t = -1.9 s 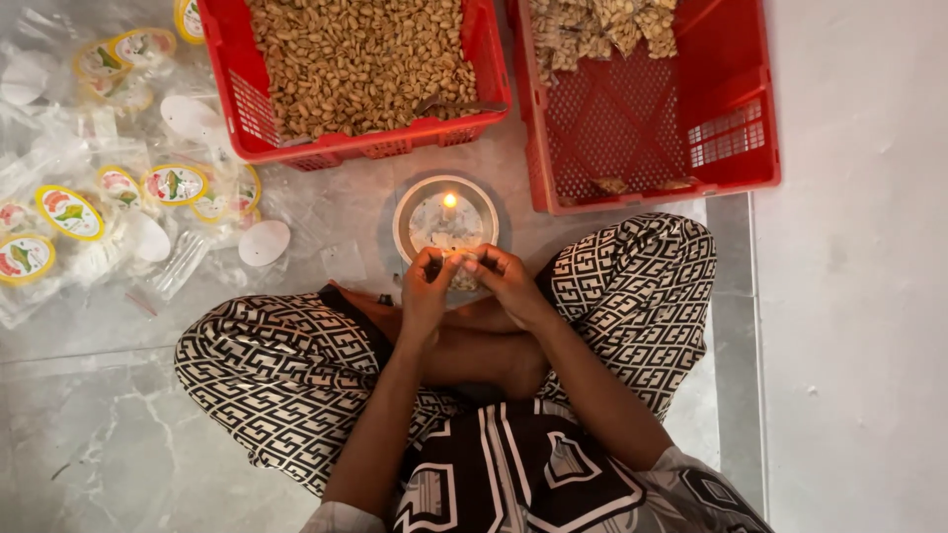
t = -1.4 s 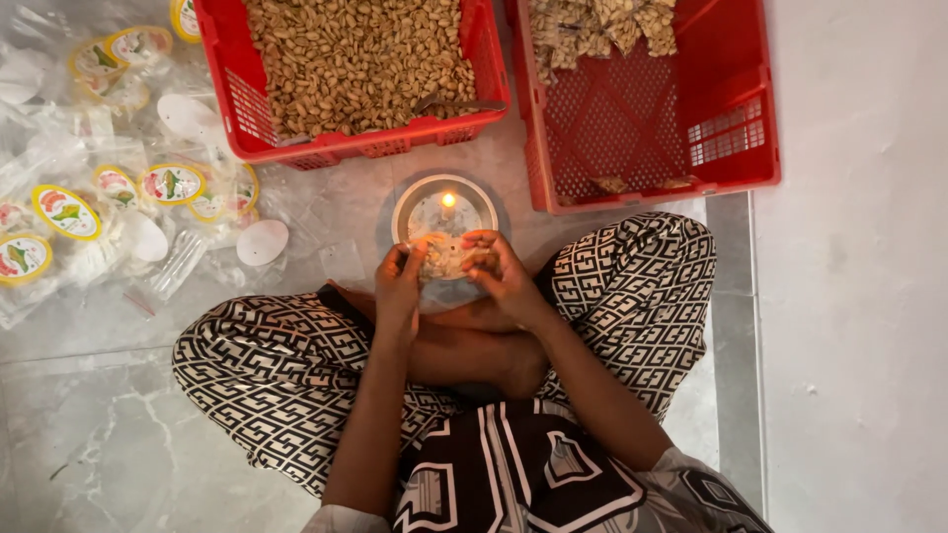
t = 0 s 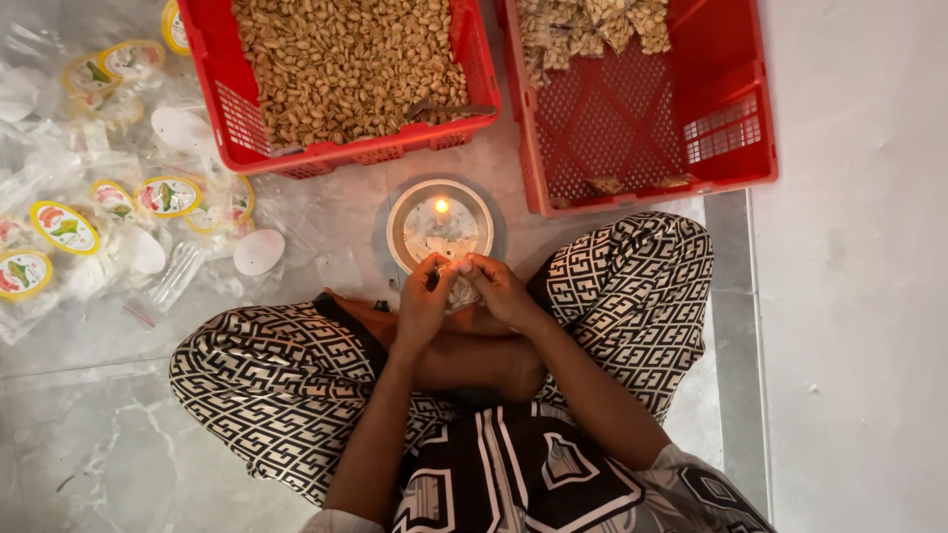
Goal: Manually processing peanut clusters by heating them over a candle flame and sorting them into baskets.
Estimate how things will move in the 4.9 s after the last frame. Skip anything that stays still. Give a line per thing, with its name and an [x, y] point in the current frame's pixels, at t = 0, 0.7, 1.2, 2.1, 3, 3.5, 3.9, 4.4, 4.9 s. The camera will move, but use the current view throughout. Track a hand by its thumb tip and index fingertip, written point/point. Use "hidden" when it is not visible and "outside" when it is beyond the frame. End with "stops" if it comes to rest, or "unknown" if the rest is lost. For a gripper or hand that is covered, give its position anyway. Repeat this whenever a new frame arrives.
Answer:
small clear packet of peanuts: [461, 287] [455, 278] [454, 278] [494, 216] hidden hidden hidden hidden hidden
small clear packet of peanuts: [670, 181] [670, 181] [670, 181] [670, 181] [670, 181] [670, 181] [663, 168] [653, 150] [523, 268]
left hand: [457, 264]/[454, 277] [450, 256]/[442, 271] [444, 257]/[444, 274] [390, 240]/[405, 241] [387, 238]/[401, 238] [376, 242]/[387, 240] [376, 237]/[388, 238] [380, 240]/[390, 240] [459, 277]/[455, 258]
right hand: [462, 260]/[460, 280] [447, 288]/[454, 281] [455, 270]/[461, 275] [503, 222]/[506, 226] [609, 97]/[600, 94] [679, 140]/[664, 142] [661, 188]/[664, 187] [669, 140]/[648, 142] [533, 253]/[509, 244]

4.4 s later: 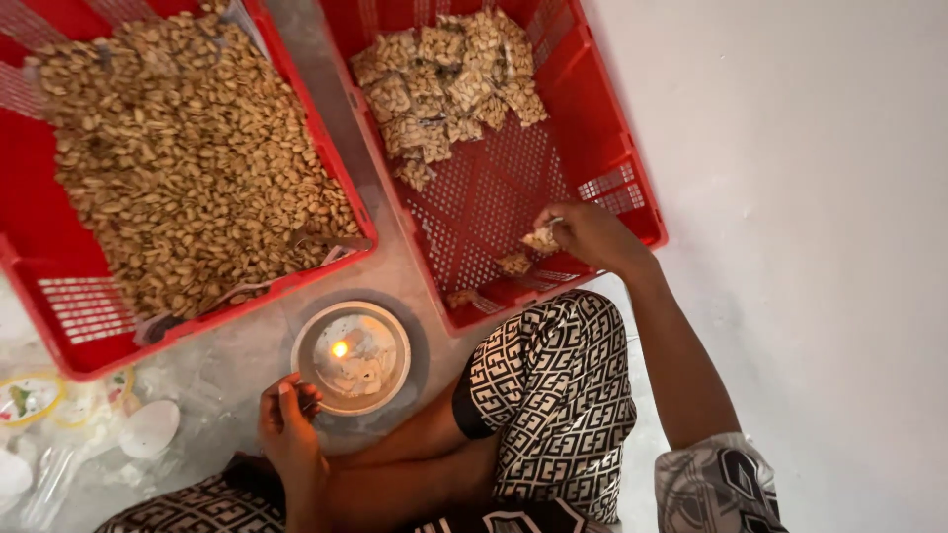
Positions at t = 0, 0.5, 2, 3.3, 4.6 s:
small clear packet of peanuts: [542, 238] [421, 425] [370, 408] stops
left hand: [282, 386]/[295, 379] [370, 415]/[364, 394] [354, 395]/[356, 396] [351, 395]/[348, 393] [360, 390]/[359, 393]
right hand: [554, 228]/[536, 231] [429, 405]/[402, 398] [373, 382]/[378, 377] [379, 380]/[375, 378] [367, 387]/[371, 387]

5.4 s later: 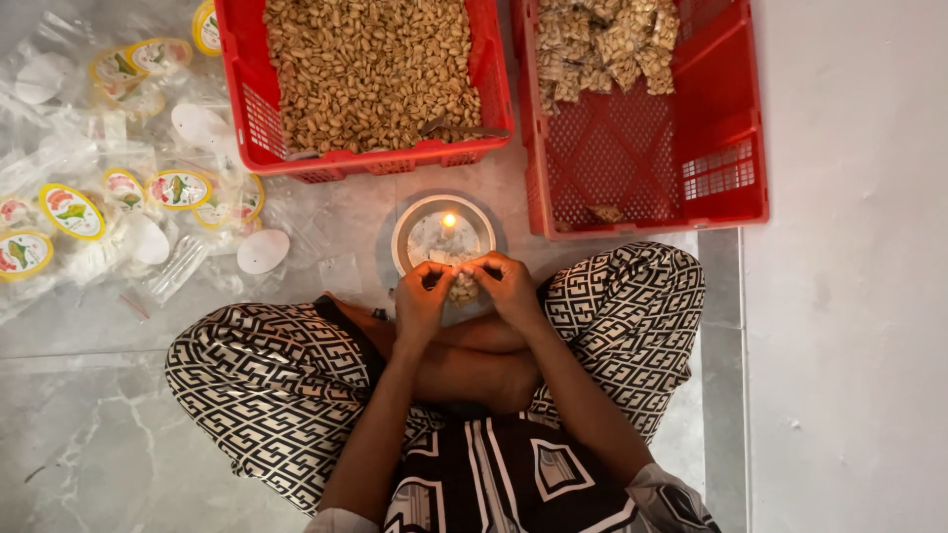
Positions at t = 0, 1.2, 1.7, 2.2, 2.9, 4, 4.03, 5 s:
small clear packet of peanuts: [462, 286] [457, 268] [452, 260] [450, 259] [457, 250] [469, 246] [470, 246] [464, 262]
left hand: [460, 267]/[454, 273] [435, 263]/[434, 264] [423, 256]/[423, 258] [423, 251]/[423, 253] [430, 241]/[430, 242] [449, 229]/[447, 232] [449, 230]/[447, 232] [457, 245]/[451, 248]
right hand: [467, 267]/[462, 270] [463, 244]/[466, 246] [449, 230]/[453, 236] [450, 223]/[454, 235] [462, 220]/[462, 224] [482, 217]/[480, 221] [482, 217]/[481, 221] [457, 240]/[456, 244]

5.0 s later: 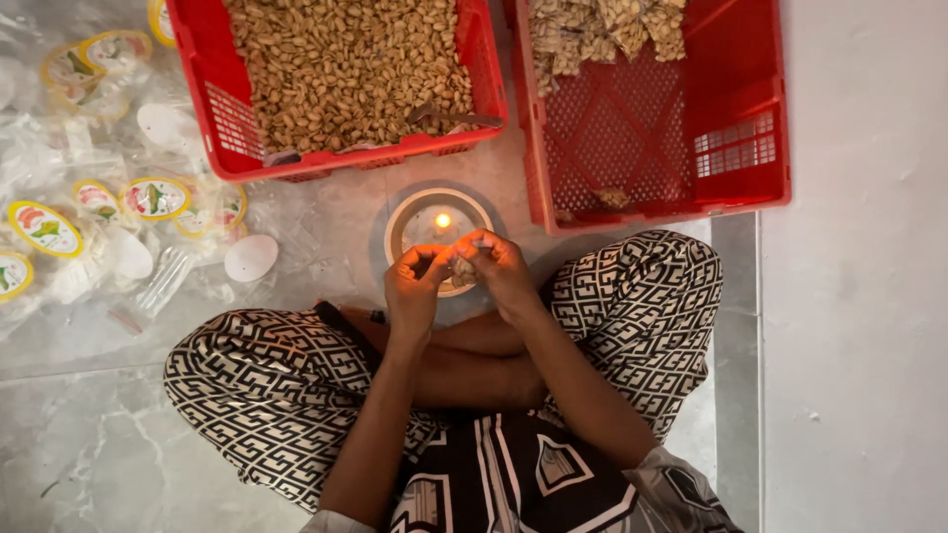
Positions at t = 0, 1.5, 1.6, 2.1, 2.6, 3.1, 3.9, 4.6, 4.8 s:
small clear packet of peanuts: [462, 268] [466, 282] [465, 279] [463, 295] [461, 291] [463, 288] [465, 287] [458, 277] [456, 275]
left hand: [454, 250]/[448, 253] [466, 288]/[457, 285] [461, 286]/[453, 285] [464, 282]/[456, 282] [461, 284]/[452, 284] [467, 284]/[460, 277] [468, 282]/[456, 276] [461, 285]/[447, 277] [465, 287]/[455, 282]
right hand: [453, 247]/[453, 250] [468, 289]/[474, 286] [466, 290]/[470, 287] [466, 285]/[470, 287] stops

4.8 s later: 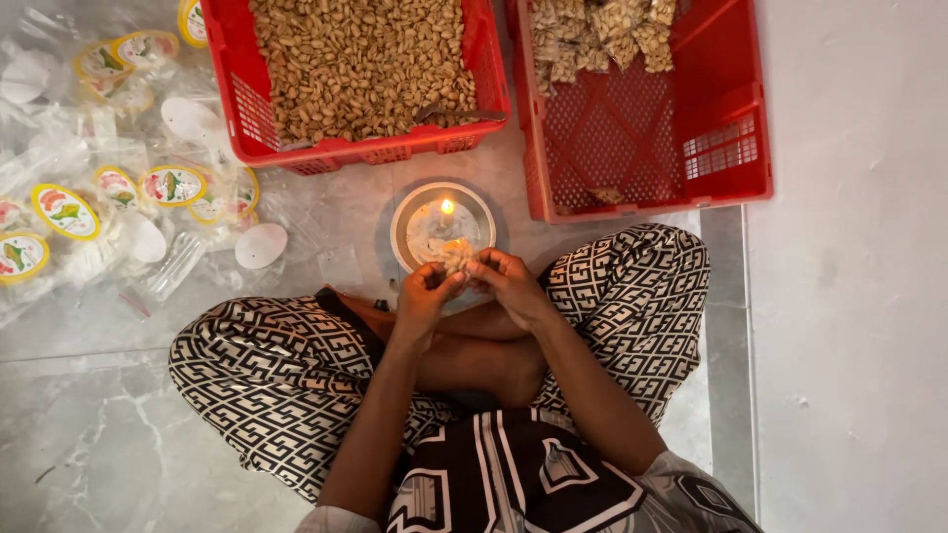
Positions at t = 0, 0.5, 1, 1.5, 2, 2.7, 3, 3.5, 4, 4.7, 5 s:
small clear packet of peanuts: [456, 261] [456, 260] [450, 269] [460, 274] [469, 273] [467, 275] [474, 274] [461, 268] [467, 258] hidden hidden
left hand: [465, 272]/[455, 269] [458, 271]/[445, 266] [438, 252]/[437, 256] [460, 258]/[454, 263] [457, 260]/[451, 263] [458, 264]/[456, 265] [472, 272]/[460, 273] [425, 255]/[441, 254] [415, 252]/[432, 251] [417, 256]/[429, 252] [417, 260]/[428, 257]
right hand: [466, 265]/[468, 267] [475, 257]/[471, 233] [459, 263]/[460, 262] [457, 273]/[467, 273] [450, 292]/[463, 277] [465, 258]/[474, 272] [468, 257]/[476, 268] [472, 254]/[475, 268] [486, 252]/[489, 257] [634, 113]/[619, 122] [597, 194]/[609, 179]

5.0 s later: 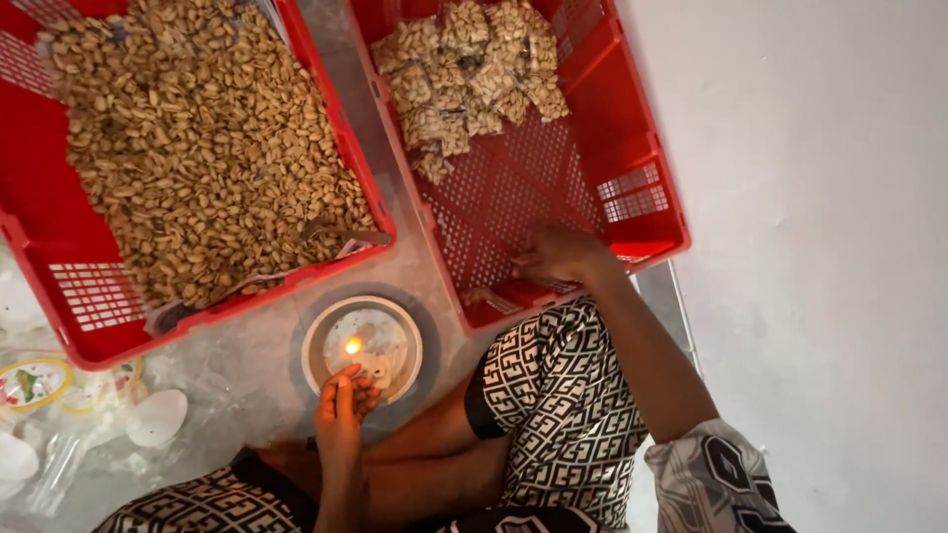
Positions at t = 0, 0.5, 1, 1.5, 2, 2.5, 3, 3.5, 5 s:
small clear packet of peanuts: [526, 264] [529, 255] [437, 384] [399, 414] [397, 412] [390, 404] [393, 405] [397, 411] [387, 401]
left hand: [343, 380]/[356, 369] [349, 382]/[358, 371] [437, 423]/[412, 382] [406, 433]/[389, 407] [385, 415]/[384, 408] [372, 403]/[368, 402] [367, 396]/[366, 397] [370, 405]/[367, 408] [369, 395]/[370, 394]
right hand: [515, 275]/[526, 250] [521, 255]/[522, 254] [440, 415]/[418, 371] [397, 432]/[395, 414] [389, 419]/[392, 406] [385, 397]/[390, 394] [382, 397]/[383, 386] [394, 397]/[392, 397] [377, 397]/[381, 396]

